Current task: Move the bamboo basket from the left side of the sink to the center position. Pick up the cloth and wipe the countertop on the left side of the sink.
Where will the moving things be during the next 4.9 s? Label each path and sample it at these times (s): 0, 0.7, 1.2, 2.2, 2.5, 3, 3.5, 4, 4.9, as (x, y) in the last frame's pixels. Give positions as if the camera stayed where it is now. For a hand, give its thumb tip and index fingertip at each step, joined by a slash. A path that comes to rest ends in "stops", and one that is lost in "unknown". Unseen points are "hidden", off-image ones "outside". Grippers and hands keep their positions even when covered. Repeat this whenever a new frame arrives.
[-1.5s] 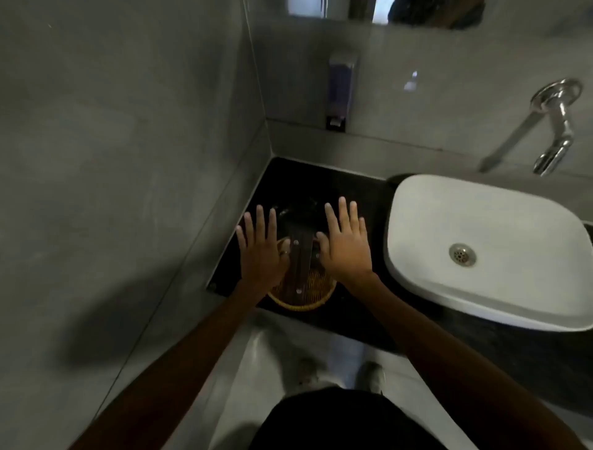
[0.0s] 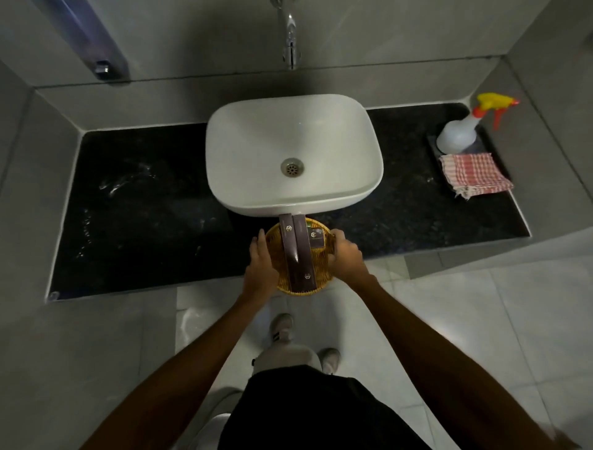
red and white checked cloth: (474, 174) (474, 174) (470, 172) (227, 178) (202, 256) (208, 249) (200, 188) (147, 166) (147, 167)
left hand: (274, 264)/(261, 232) (453, 185)/(439, 159) (458, 182)/(444, 156) (192, 191)/(199, 175) (179, 258)/(181, 255) (160, 224)/(148, 209) (158, 228)/(148, 214) (161, 227)/(149, 211) (173, 181)/(155, 151)
right hand: (327, 256)/(330, 235) (476, 179)/(499, 163) (483, 165)/(490, 171) (245, 170)/(251, 155) (220, 240)/(226, 236) (186, 235)/(228, 226) (174, 180)/(207, 170) (121, 182)/(127, 154) (185, 200)/(204, 179)

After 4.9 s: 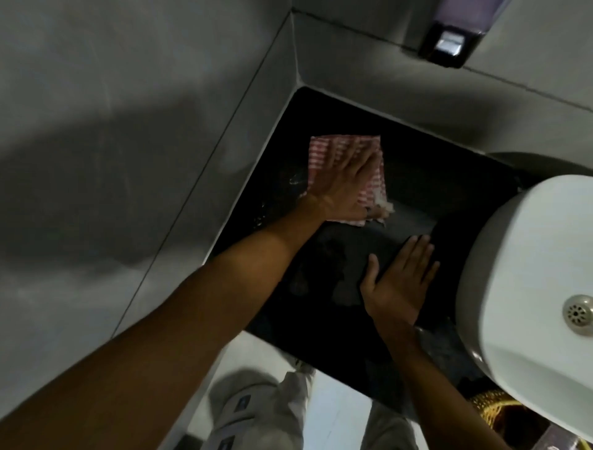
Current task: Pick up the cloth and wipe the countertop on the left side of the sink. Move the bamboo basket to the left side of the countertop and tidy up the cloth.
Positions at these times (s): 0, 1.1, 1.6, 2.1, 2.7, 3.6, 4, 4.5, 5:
round bamboo basket with brown boxes: (519, 429) (519, 429) (519, 429) (519, 429) (519, 429) (401, 408) (317, 308) stops
red and white checked cloth: (347, 178) (226, 302) (221, 386) (316, 284) (349, 220) (349, 220) (349, 220) (352, 217) (456, 227)
left hand: (371, 217)/(368, 161) (255, 308)/(221, 289) (194, 375)/(225, 365) (289, 252)/(305, 256) (381, 310)/(376, 257) (379, 416)/(367, 367) (287, 308)/(275, 261) (335, 218)/(293, 188) (434, 235)/(447, 207)
right hand: (379, 262)/(421, 247) (373, 263)/(414, 247) (329, 322)/(324, 312) (346, 277)/(347, 262) (443, 318)/(464, 280) outside/(476, 439) (361, 340)/(369, 327) (381, 228)/(382, 243) (519, 235)/(502, 221)

